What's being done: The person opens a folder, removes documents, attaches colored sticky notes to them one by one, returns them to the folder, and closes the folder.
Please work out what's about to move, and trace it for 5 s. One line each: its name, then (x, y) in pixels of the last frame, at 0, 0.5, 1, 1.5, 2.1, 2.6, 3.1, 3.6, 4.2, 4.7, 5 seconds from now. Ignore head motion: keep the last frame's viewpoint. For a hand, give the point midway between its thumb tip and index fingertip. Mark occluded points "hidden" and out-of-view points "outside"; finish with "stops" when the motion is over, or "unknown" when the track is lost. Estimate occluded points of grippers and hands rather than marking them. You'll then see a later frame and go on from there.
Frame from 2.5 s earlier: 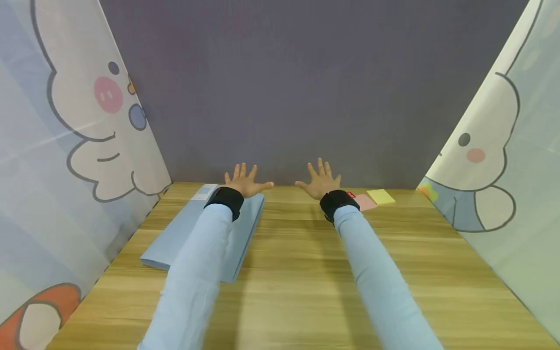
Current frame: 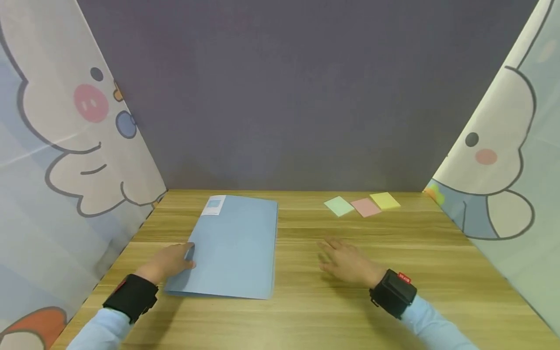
blue folder: (232, 243) (246, 247) (247, 247) (264, 248) (281, 250) (288, 253) (287, 253) (288, 253) (289, 251) (290, 247) (289, 246)
left hand: (187, 260) (205, 259) (210, 264) (229, 266) (247, 269) (258, 273) (258, 273) (272, 299) (273, 295) (269, 289) (267, 288)
right hand: (319, 258) (309, 262) (277, 282) (296, 285) (315, 288) (325, 290) (325, 292) (325, 289) (340, 267) unknown

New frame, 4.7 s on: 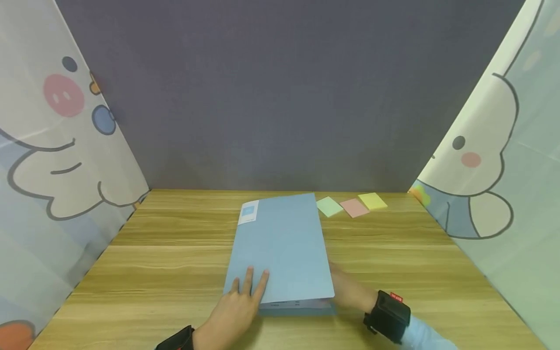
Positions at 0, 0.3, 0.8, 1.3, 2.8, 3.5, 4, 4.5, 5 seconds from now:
blue folder: (280, 250) (278, 249) (253, 246) (233, 251) stops
stack of printed documents: (299, 304) (299, 304) (299, 304) (299, 304) (299, 304) (299, 304) (299, 304) (283, 251) (282, 252)
left hand: (258, 294) (256, 293) (247, 304) (195, 277) (210, 267) (241, 252) stops

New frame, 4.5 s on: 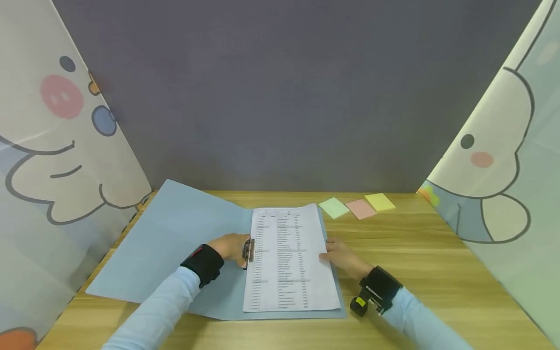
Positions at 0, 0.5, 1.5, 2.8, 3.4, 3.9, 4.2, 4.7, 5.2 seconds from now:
left hand: (245, 256) (245, 257) (245, 256) (242, 257) (243, 249) (247, 232) (247, 235) (221, 260) (110, 226)

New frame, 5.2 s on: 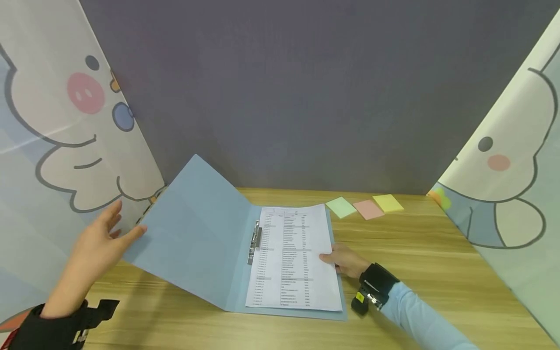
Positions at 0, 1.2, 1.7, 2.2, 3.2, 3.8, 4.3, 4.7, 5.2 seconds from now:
blue folder: (242, 250) (228, 244) hidden hidden (189, 230) (171, 218) stops

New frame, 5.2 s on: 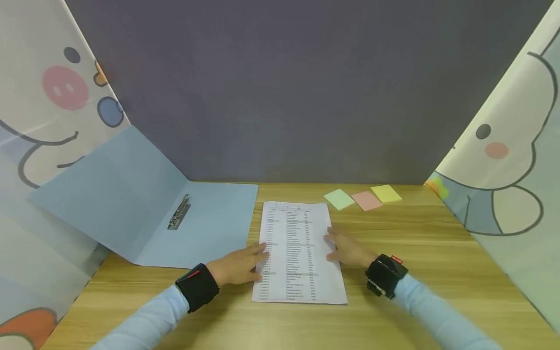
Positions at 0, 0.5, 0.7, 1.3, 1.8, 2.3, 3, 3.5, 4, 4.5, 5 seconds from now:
stack of printed documents: (297, 250) (299, 262) (300, 269) stops
green sticky note pad: (339, 198) (339, 198) (339, 198) (339, 198) (339, 198) (336, 198) (338, 198) (332, 200) (302, 240) (301, 251) (301, 261)
left hand: (264, 272) (264, 288) (263, 298) (265, 300) (265, 299) (261, 305) (259, 309) (267, 291) (287, 259) (288, 266) (290, 278)
right hand: (328, 250) (331, 267) (332, 273) (331, 268) (344, 201) (338, 203) (341, 193) (338, 198) (307, 236) (304, 235) (297, 235)

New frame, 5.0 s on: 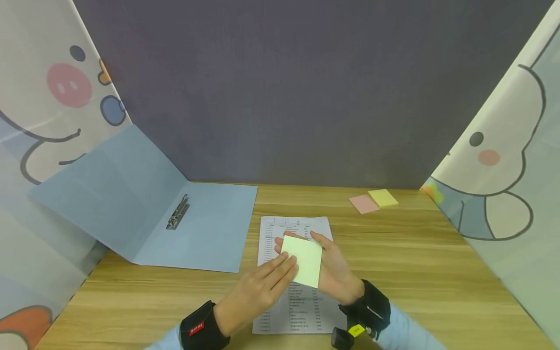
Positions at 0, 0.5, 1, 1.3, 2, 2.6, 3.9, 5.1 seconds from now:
green sticky note pad: (301, 261) (300, 263) (301, 263) (300, 267) (301, 271) (299, 268) (296, 268) (367, 235)
single green sticky note: hidden hidden hidden (299, 262) (298, 259) (297, 256) (290, 252) (291, 259)
left hand: (290, 277) (294, 281) (295, 282) (297, 274) (294, 270) (296, 267) (280, 259) (279, 263)
right hand: (297, 235) (294, 238) (296, 237) (295, 239) (291, 266) (291, 256) (289, 260) (373, 232)

